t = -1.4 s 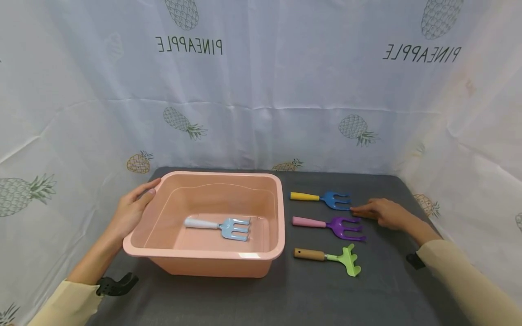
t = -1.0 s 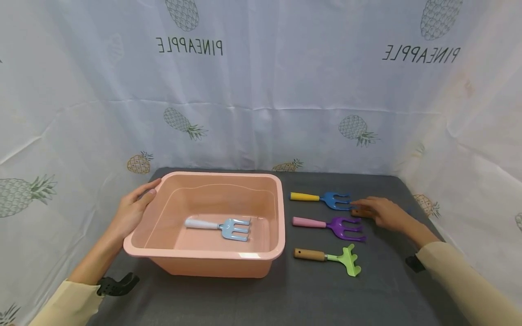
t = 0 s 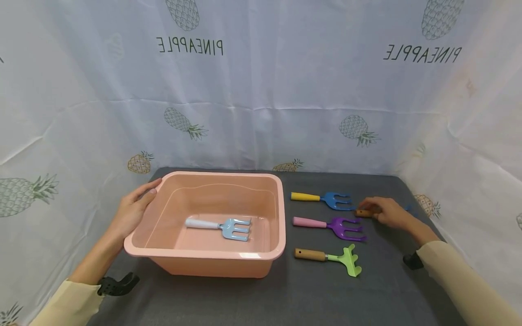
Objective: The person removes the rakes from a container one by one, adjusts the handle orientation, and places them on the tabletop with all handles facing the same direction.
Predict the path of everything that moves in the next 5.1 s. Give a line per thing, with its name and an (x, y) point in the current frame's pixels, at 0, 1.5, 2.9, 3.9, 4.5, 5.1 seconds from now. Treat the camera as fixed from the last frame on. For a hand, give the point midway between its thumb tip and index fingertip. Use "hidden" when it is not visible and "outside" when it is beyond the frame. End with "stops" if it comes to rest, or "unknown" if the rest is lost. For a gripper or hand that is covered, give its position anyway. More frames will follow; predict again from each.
right hand: (370, 214) (331, 170) (203, 185) (191, 206) (190, 212) (193, 221)

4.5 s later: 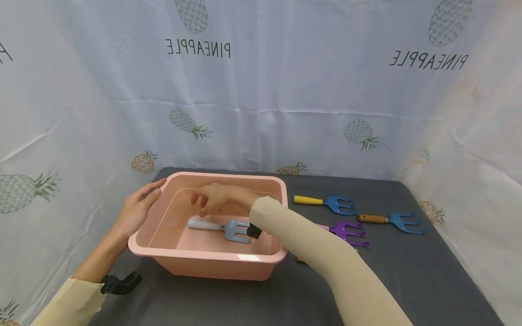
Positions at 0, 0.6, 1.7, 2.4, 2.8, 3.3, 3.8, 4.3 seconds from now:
light blue rake with pale handle: (221, 227) (221, 227) (221, 230) (221, 229) (217, 223) (214, 222) (211, 217) (211, 212)
right hand: (193, 213) (196, 221) (201, 227) (200, 227) (193, 223) (189, 221) (188, 215) (188, 210)

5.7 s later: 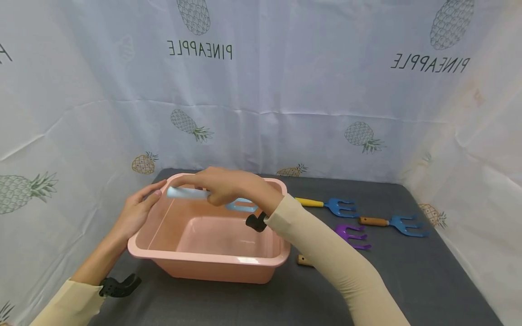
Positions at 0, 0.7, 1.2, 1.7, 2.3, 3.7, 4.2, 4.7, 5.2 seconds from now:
light blue rake with pale handle: (214, 197) (231, 186) (257, 187) (288, 190) (325, 197) (399, 245) (407, 260) stops
right hand: (188, 192) (208, 180) (235, 178) (263, 181) (300, 189) (381, 240) (392, 257) (394, 259) (385, 258)

